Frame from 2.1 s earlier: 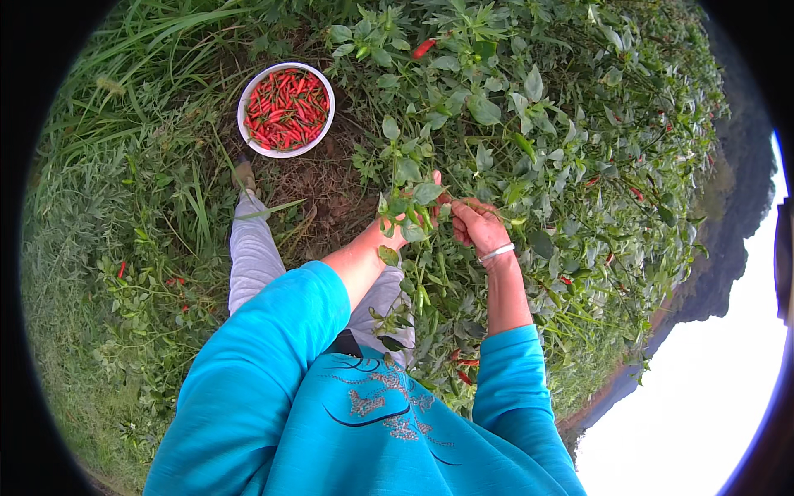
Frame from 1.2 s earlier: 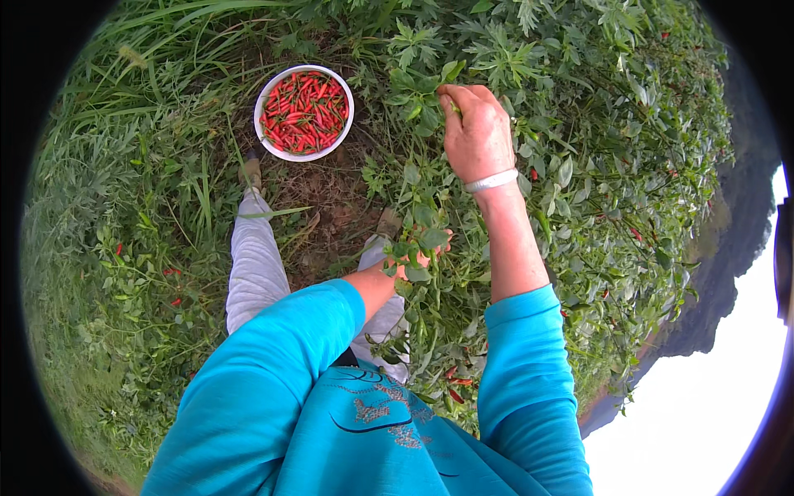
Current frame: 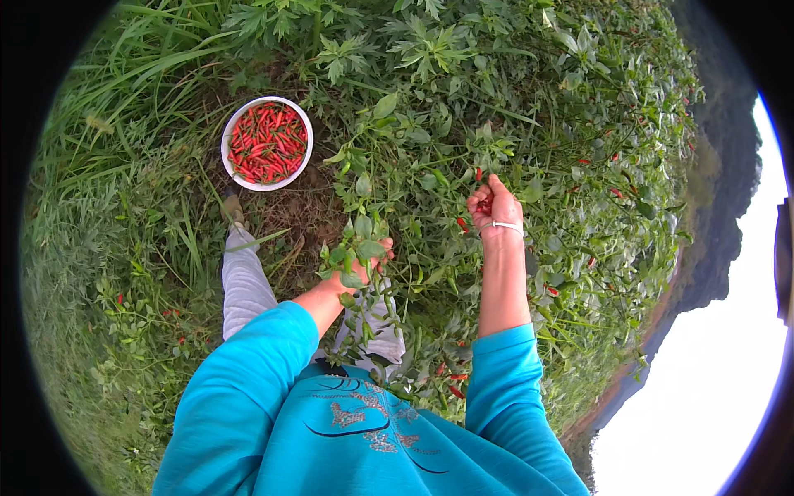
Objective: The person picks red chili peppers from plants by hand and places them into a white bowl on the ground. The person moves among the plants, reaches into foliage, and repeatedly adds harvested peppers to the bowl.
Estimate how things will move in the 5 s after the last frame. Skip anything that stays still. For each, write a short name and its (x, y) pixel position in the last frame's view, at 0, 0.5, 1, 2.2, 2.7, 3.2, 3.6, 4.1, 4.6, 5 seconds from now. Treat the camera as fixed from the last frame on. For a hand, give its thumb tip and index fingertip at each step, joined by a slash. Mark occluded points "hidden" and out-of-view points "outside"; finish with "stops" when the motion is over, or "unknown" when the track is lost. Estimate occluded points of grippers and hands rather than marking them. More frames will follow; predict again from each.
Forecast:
handful of red chili peppers: (485, 205) (475, 185) (471, 192) hidden hidden (472, 250) (580, 388) (527, 399) (494, 386) (463, 391)
leafy branch with green chilies: (360, 238) (355, 247) (352, 245) (343, 225) (343, 226) (349, 217) (376, 216) (420, 229) hidden hidden
left hand: (390, 239)/(388, 250) (381, 244)/(383, 255) (381, 242)/(381, 255) (384, 227)/(383, 239) (381, 228)/(382, 239) (386, 216)/(386, 229) (406, 198)/(410, 216) (436, 215)/(420, 221) (484, 323)/(487, 300) (461, 363)/(458, 353)
right hand: (490, 174)/(489, 181) (483, 160)/(474, 166) (483, 159)/(474, 166) (460, 223)/(470, 218) (451, 223)/(455, 217) (466, 236)/(463, 233) (602, 366)/(597, 357) (550, 373)/(543, 375) (507, 364)/(502, 361) (468, 381)/(462, 377)

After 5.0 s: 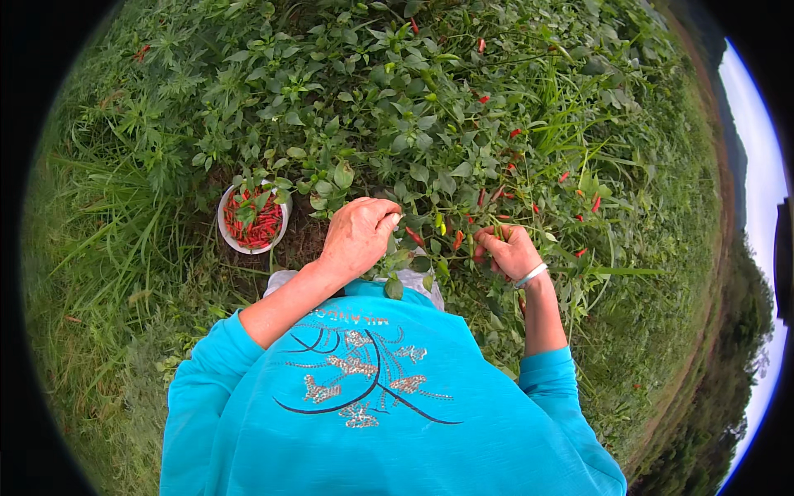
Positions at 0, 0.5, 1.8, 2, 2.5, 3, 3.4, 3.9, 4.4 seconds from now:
handful of red chili peppers: (484, 250) (450, 269) hidden hidden hidden (521, 222) (529, 236) (491, 210) (487, 233)
thin branch with red chilies: (428, 226) hidden (427, 217) (430, 217) (435, 217) (450, 211) (444, 211) hidden hidden
left hand: (396, 218)/(395, 213) (429, 246)/(447, 237) (426, 203)/(424, 195) (431, 202)/(427, 196) (438, 206)/(434, 200) (434, 201)/(427, 197) (427, 203)/(416, 202) (469, 208)/(471, 187) (464, 239)/(448, 236)
right hand: (477, 237)/(473, 238) (441, 269)/(439, 258) (450, 217)/(451, 208) (449, 218)/(448, 217) (459, 234)/(462, 232) (516, 203)/(516, 205) (535, 199)/(535, 215) (465, 213)/(478, 213) (465, 255)/(471, 244)

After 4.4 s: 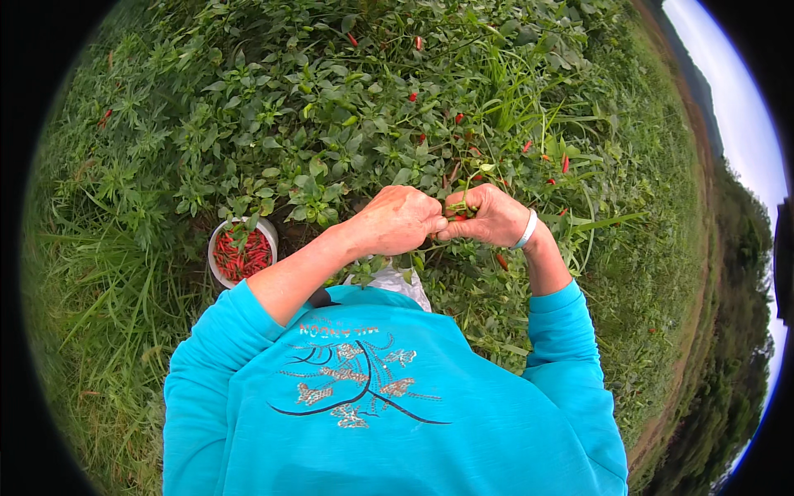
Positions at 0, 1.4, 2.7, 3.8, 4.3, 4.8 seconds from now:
handful of red chili peppers: (459, 213) hidden (602, 213) (612, 296) (551, 263) (557, 254)
left hand: (439, 224)/(424, 225) (520, 130)/(513, 133) (527, 128)/(519, 131) (522, 124)/(516, 126) (522, 129)/(518, 132) (524, 136)/(518, 139)
right hand: (443, 237)/(447, 227) (549, 189)/(546, 191) (602, 197)/(598, 201) (622, 292)/(618, 287) (551, 248)/(550, 249) (565, 241)/(560, 241)

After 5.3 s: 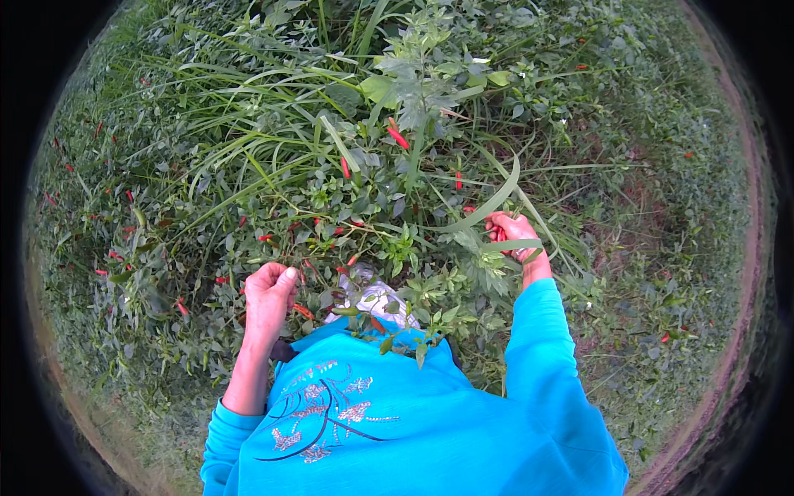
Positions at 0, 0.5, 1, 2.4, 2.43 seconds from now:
handful of red chili peppers: (499, 233) (467, 203) hidden (456, 178) (455, 179)
right hand: (496, 215)/(487, 220) (469, 210)/(465, 200) (454, 235)/(456, 231) (451, 181)/(451, 183) (451, 183)/(450, 186)

